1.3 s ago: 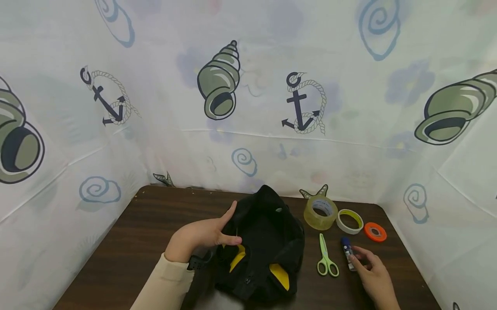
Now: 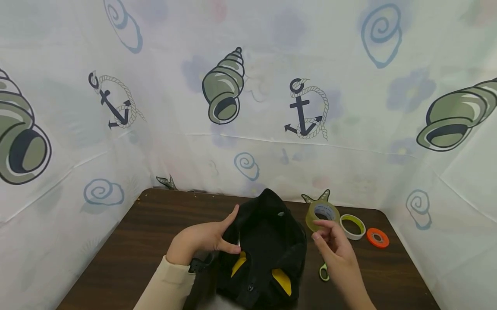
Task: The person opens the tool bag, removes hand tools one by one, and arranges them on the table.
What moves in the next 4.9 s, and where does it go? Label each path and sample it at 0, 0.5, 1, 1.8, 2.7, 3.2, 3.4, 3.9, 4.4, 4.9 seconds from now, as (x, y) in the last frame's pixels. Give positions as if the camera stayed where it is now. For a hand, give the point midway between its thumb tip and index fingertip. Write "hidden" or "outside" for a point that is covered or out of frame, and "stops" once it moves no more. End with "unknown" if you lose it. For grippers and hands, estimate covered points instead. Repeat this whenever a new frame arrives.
silver utility knife: hidden hidden hidden hidden hidden hidden hidden hidden (265, 230) (275, 237)
right hand: (306, 227) (271, 219) (252, 215) (239, 232) (241, 230) (236, 232) (238, 237) (249, 239) (258, 234) (268, 241)

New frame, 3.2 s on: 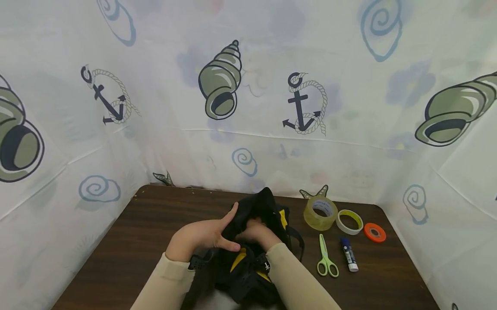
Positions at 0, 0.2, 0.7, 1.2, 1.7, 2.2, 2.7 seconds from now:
silver utility knife: hidden hidden hidden (263, 227) (274, 233) (306, 235) (345, 249)
right hand: (234, 229) (236, 233) (247, 236) (256, 230) (266, 237) (297, 235) (333, 247)

